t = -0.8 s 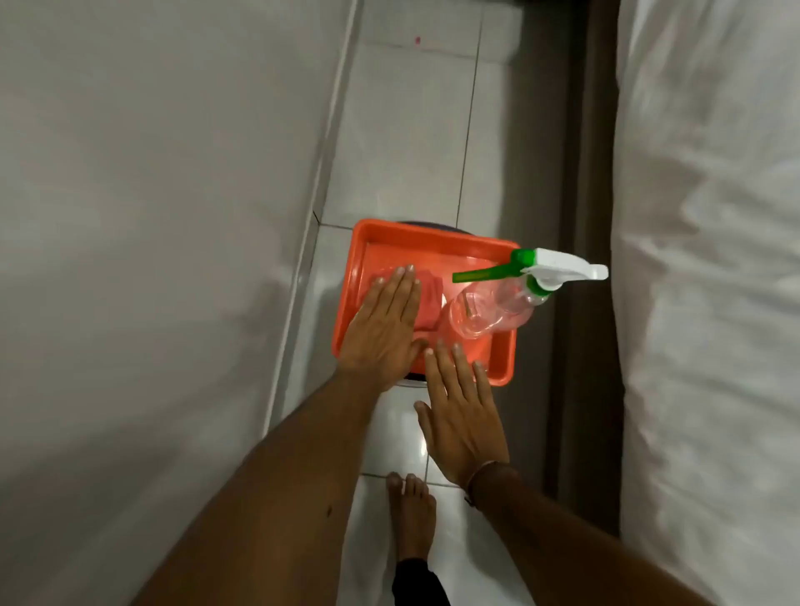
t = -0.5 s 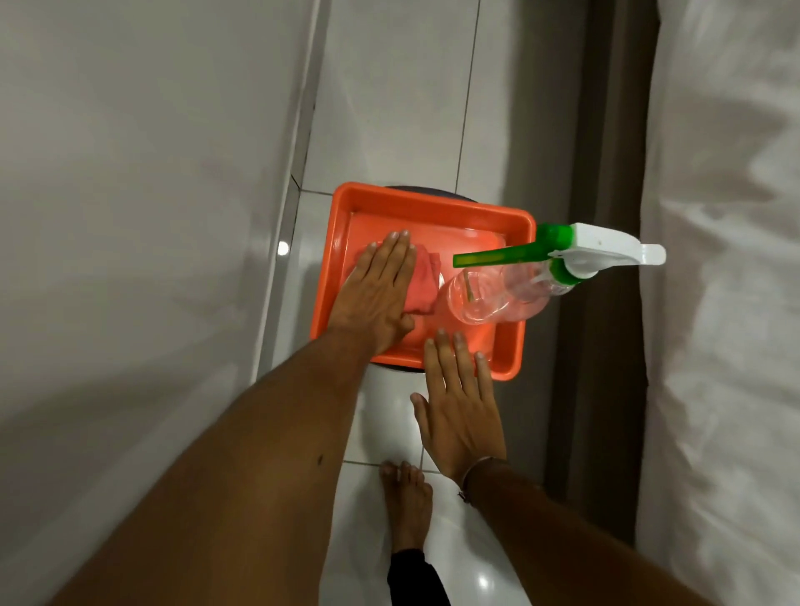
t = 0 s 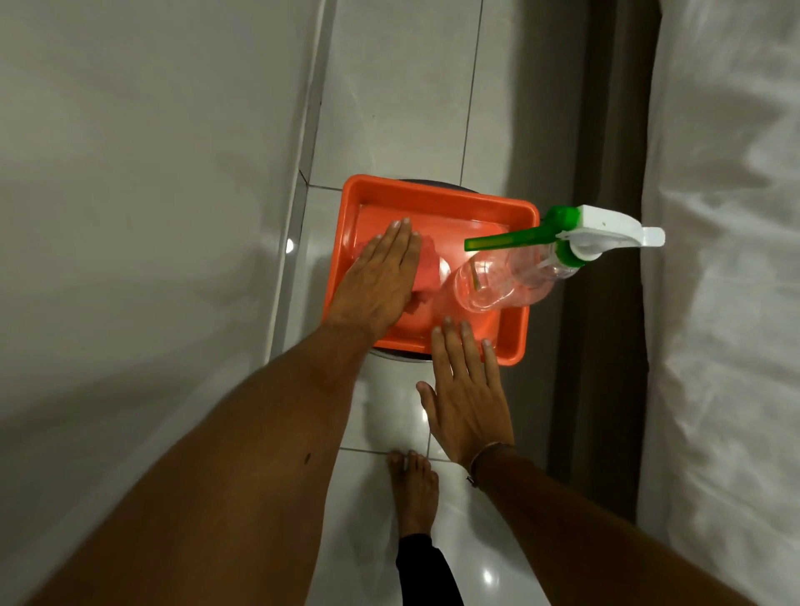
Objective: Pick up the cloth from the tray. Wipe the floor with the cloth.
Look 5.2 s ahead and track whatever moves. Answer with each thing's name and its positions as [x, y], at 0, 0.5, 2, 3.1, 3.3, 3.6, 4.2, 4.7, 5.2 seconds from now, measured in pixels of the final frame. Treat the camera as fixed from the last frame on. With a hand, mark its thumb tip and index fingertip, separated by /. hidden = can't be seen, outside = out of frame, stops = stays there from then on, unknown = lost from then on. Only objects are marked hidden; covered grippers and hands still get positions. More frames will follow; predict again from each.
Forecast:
red folded cloth: [402, 265] [338, 412] [296, 441] [282, 522] [285, 511] [294, 447] [286, 497] [284, 512] [296, 433]
left hand: [414, 288]/[410, 224] [336, 452]/[336, 384] [321, 434]/[301, 405] [304, 517]/[287, 489] [309, 496]/[291, 465] [317, 438]/[298, 409] [308, 492]/[289, 462] [306, 495]/[285, 470] [316, 426]/[298, 400]
right hand: [426, 380]/[445, 328] [378, 516]/[393, 452] [362, 486]/[377, 454] stops

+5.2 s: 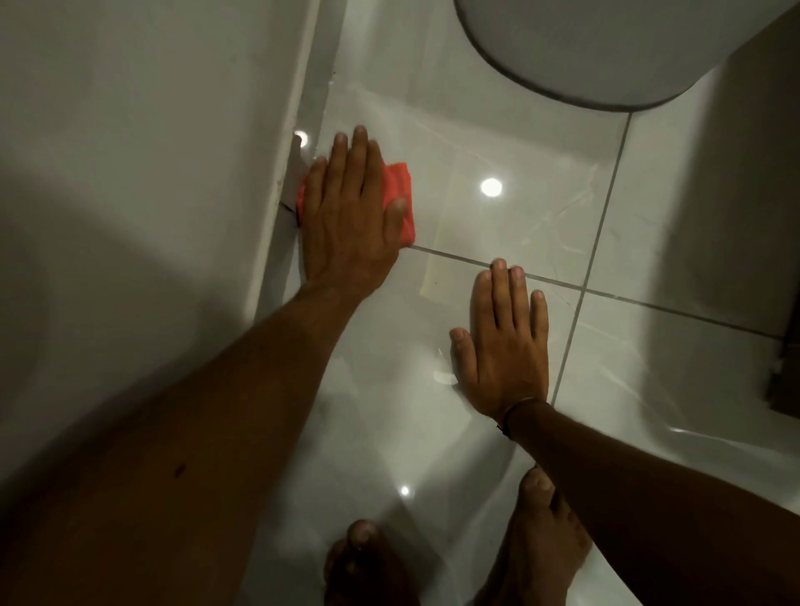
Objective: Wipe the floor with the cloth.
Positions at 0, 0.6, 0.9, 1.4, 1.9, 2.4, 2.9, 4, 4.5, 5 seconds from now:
red folded cloth: [356, 205] [323, 345] [338, 276] [349, 215] [335, 243] [337, 242] [318, 327] [318, 340] [329, 265] [424, 24]
left hand: [396, 196]/[362, 144] [364, 351]/[348, 299] [370, 249]/[324, 218] [395, 232]/[370, 173] [377, 264]/[333, 223] [386, 244]/[344, 204] [354, 351]/[313, 311] [363, 351]/[322, 309] [367, 276]/[335, 224] [479, 57]/outside
right hand: [462, 325]/[495, 272] [462, 325]/[494, 272] [462, 324]/[496, 271] [462, 325]/[495, 272] [462, 326]/[495, 273] [464, 325]/[497, 272] [462, 325]/[496, 272] [463, 325]/[496, 270] [463, 325]/[495, 272] [666, 275]/[754, 155]

